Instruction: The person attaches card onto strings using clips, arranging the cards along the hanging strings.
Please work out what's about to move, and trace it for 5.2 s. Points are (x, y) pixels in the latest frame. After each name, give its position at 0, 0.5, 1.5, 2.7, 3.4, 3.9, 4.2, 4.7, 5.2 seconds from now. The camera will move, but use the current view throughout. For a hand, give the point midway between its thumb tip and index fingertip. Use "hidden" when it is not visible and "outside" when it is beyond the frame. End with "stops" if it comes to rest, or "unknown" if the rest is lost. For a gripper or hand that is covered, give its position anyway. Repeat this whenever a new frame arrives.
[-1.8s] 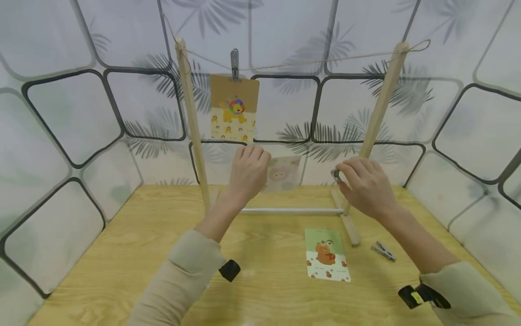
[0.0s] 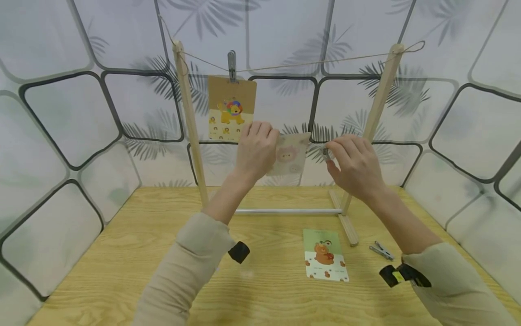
pale pink animal card: (287, 155) (288, 148) (285, 133) (287, 122) (288, 118) (285, 117) (285, 116) (284, 115) (281, 109)
gray clothespin clip: (326, 152) (328, 144) (327, 116) (326, 75) (319, 70) (316, 65) (314, 67) (310, 68) (301, 71)
left hand: (272, 135) (271, 128) (268, 111) (271, 99) (273, 94) (270, 93) (271, 92) (269, 90) (266, 85)
right hand: (328, 151) (329, 142) (331, 113) (330, 71) (321, 66) (318, 62) (317, 65) (310, 66) (303, 70)

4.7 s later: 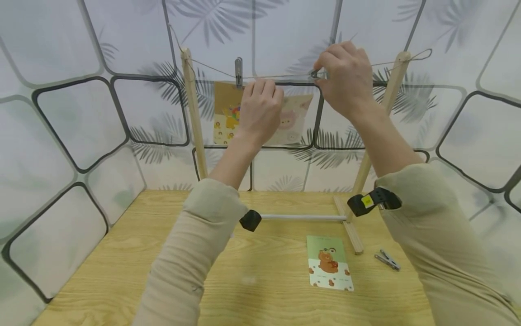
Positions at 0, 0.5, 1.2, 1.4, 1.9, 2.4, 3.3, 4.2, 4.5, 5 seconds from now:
pale pink animal card: (289, 120) (286, 114) (289, 109) (291, 108) (290, 108) (290, 106) (297, 120) stops
gray clothespin clip: (316, 74) (306, 77) (307, 77) (306, 77) (306, 79) (305, 77) stops
left hand: (274, 96) (272, 91) (275, 89) (278, 89) (278, 87) (277, 88) (281, 93) (286, 119) (285, 128) (287, 138)
right hand: (316, 72) (308, 77) (309, 77) (308, 77) (308, 80) (305, 75) (314, 82) (328, 107) (332, 116) (339, 130)

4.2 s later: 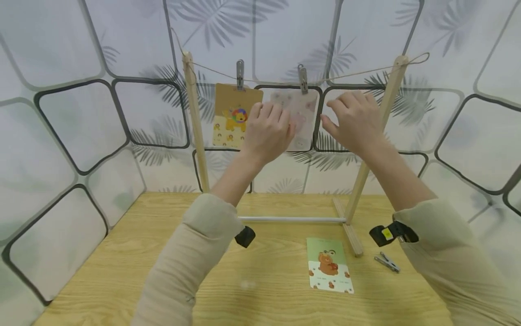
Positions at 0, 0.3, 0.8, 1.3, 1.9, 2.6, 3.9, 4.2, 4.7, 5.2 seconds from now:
left hand: (286, 121) (285, 131) (287, 140) (285, 151) (285, 164) (296, 182) (303, 226) (308, 234) (313, 240) (318, 244)
right hand: (327, 109) (332, 119) (338, 132) (344, 143) (349, 162) (362, 184) (376, 228) (377, 238) (378, 253) (378, 257)

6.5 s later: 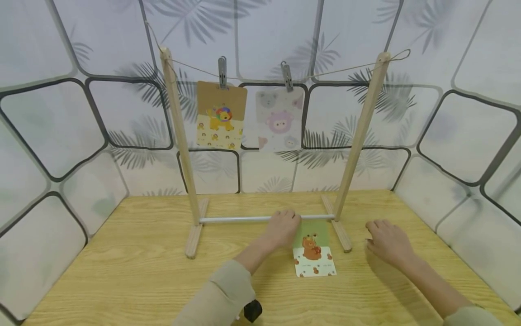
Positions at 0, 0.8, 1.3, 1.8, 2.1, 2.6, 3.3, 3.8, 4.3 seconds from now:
green and white bear card: (313, 248) (308, 237) (310, 229) (310, 212) (313, 200) (316, 182) (322, 165) (325, 152) (329, 142)
gray clothespin clip: hidden (364, 228) (361, 224) (361, 214) (364, 201) (371, 174) (373, 155) (376, 144) (376, 122)
left hand: (294, 226) (296, 211) (298, 207) (299, 195) (298, 185) (299, 169) (307, 149) (309, 135) (312, 124)
right hand: (368, 235) (363, 222) (361, 219) (360, 208) (364, 197) (374, 172) (377, 153) (380, 142) (385, 120)

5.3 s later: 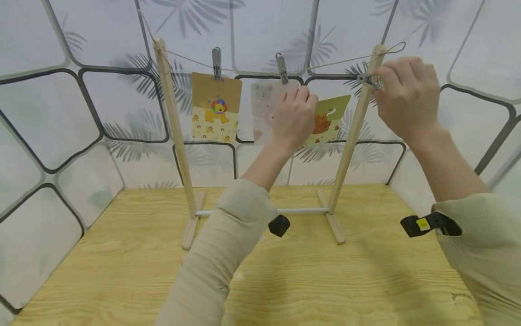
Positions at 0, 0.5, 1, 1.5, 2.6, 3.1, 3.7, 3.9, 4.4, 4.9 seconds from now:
green and white bear card: (323, 122) (326, 119) (326, 117) (325, 116) (328, 106) (326, 98) (327, 94) (328, 93) (331, 87) (328, 87)
gray clothespin clip: (370, 81) (369, 66) (362, 63) (358, 61) (348, 68) (345, 68) (343, 70) stops
left hand: (308, 103) (308, 100) (309, 99) (309, 98) (314, 91) (310, 85) stops
right hand: (379, 75) (380, 58) (374, 55) (370, 53) (355, 61) (352, 64) (351, 65) (351, 65) stops

